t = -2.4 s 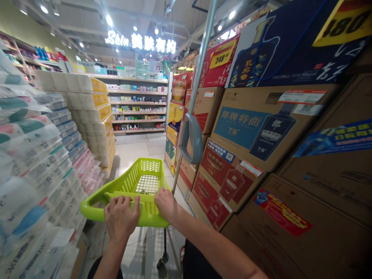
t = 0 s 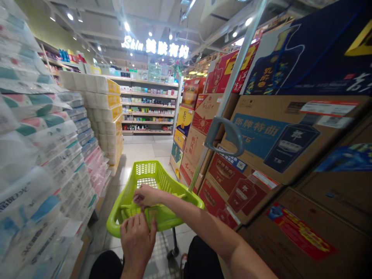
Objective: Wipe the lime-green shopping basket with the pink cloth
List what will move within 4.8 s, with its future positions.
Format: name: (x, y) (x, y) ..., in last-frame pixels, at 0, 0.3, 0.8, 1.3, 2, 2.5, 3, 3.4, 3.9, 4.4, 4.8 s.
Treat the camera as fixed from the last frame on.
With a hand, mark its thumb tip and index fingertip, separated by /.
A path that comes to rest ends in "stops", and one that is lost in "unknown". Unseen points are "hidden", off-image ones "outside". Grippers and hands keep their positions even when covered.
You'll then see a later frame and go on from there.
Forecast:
pink cloth: (138, 199) (142, 200) (142, 196) (142, 192) (148, 198) (152, 201) (152, 198) (147, 205) (140, 215) (152, 206) (169, 203)
left hand: (152, 219)/(147, 220) (149, 217)/(144, 219) (150, 211)/(143, 215) (150, 215)/(144, 218) (151, 217)/(145, 215) (152, 217)/(147, 217) (154, 218)/(148, 218) (154, 218)/(148, 216) (148, 219)/(145, 217) (145, 224)/(146, 212) (159, 225)/(149, 220)
right hand: (135, 199)/(136, 191) (142, 198)/(142, 192) (175, 187)/(169, 185) (147, 194)/(141, 190) (150, 204)/(142, 207) (155, 207)/(150, 208) (159, 200)/(149, 203) (171, 186)/(169, 188) (142, 215)/(141, 213) (143, 217)/(137, 213) (167, 208)/(161, 203)

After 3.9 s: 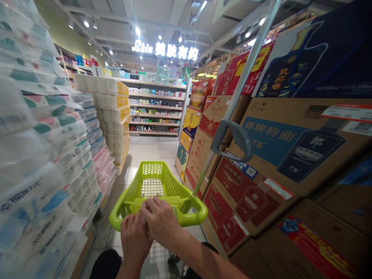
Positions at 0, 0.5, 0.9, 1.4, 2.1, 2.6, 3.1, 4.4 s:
pink cloth: (143, 215) (156, 208) (172, 206) (178, 208) (191, 213) (188, 214) (174, 221) (185, 216)
left hand: (151, 220)/(148, 218) (148, 225)/(149, 212) (161, 228)/(151, 222) (162, 226)/(152, 217) (162, 228)/(150, 209) (161, 227)/(151, 209) (152, 225)/(146, 209) (157, 224)/(150, 208)
right hand: (145, 215)/(144, 213) (146, 217)/(140, 214) (170, 211)/(164, 205) (178, 213)/(172, 207) (190, 221)/(184, 218) (189, 226)/(182, 223) (167, 237)/(159, 233) (185, 229)/(177, 226)

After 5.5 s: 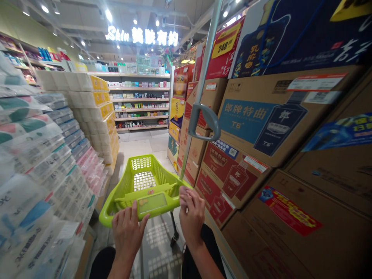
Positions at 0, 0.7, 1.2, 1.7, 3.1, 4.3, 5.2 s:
lime-green shopping basket cart: (144, 186) (146, 175) (141, 176) (142, 178) (141, 186) (145, 191) (146, 184)
pink cloth: (186, 194) (170, 170) (163, 170) (160, 176) hidden (160, 177) (161, 176)
left hand: (146, 214)/(137, 201) (137, 185)/(133, 192) (146, 185)/(141, 191) (155, 188)/(150, 196) (142, 203)/(140, 200) (136, 196)/(132, 189) (136, 193)/(130, 188)
right hand: (184, 200)/(178, 196) (168, 175)/(162, 174) (163, 171)/(157, 172) (162, 174)/(156, 177) (142, 208)/(131, 207) (154, 179)/(157, 171) (155, 180)/(158, 172)

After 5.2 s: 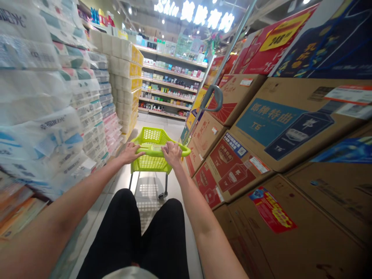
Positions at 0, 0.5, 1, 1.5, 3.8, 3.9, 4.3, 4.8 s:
pink cloth: (167, 148) (170, 150) (163, 149) (169, 149) hidden (189, 136) (197, 124) (203, 123)
left hand: (144, 153)/(140, 150) (152, 151)/(145, 157) (151, 150)/(146, 155) (149, 149)/(144, 154) (144, 153)/(139, 158) stops
right hand: (162, 149)/(166, 145) (164, 152)/(164, 149) (159, 150)/(159, 148) (167, 150)/(167, 149) unknown

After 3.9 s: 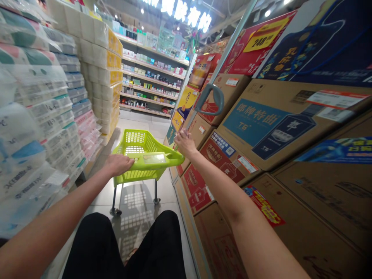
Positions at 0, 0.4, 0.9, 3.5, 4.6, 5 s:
pink cloth: (181, 136) (189, 123) (195, 123) hidden (168, 167) (173, 168)
left hand: (132, 159)/(126, 165) (131, 159)/(125, 166) (131, 160)/(125, 166) (123, 159)/(116, 166) (134, 159)/(128, 165) (140, 159)/(133, 166)
right hand: (177, 144)/(174, 141) (184, 133)/(178, 129) (184, 132)/(180, 128) unknown

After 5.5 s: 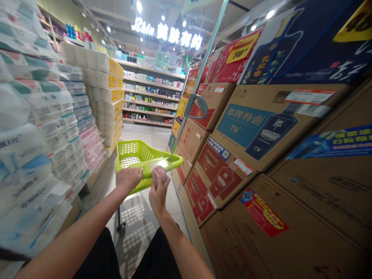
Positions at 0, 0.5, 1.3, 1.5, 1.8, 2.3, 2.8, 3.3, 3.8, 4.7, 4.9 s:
lime-green shopping basket cart: (139, 164) (131, 168) (120, 174) (120, 174) (116, 175) (119, 176) (117, 182) (115, 183) (115, 184) (116, 187) (117, 187)
pink cloth: (160, 174) (167, 170) (164, 185) (172, 176) (159, 192) (163, 191) (177, 184) (181, 188) (172, 183) (164, 167) (163, 167)
left hand: (139, 168)/(134, 175) (148, 177)/(143, 183) (140, 179)/(143, 185) (142, 179)/(144, 184) (147, 179)/(147, 183) (131, 183)/(135, 183) (140, 184)/(140, 190) (143, 186)/(145, 190) (161, 190)/(161, 196) (176, 195)/(173, 187) (175, 196)/(172, 186)
right hand: (160, 176)/(158, 167) (164, 175)/(163, 166) (162, 188)/(158, 180) (167, 183)/(163, 176) (158, 196)/(154, 187) (157, 202)/(152, 191) (167, 195)/(164, 183) (174, 199)/(172, 188) (178, 187)/(172, 180) (167, 164)/(162, 167) (166, 166)/(160, 169)

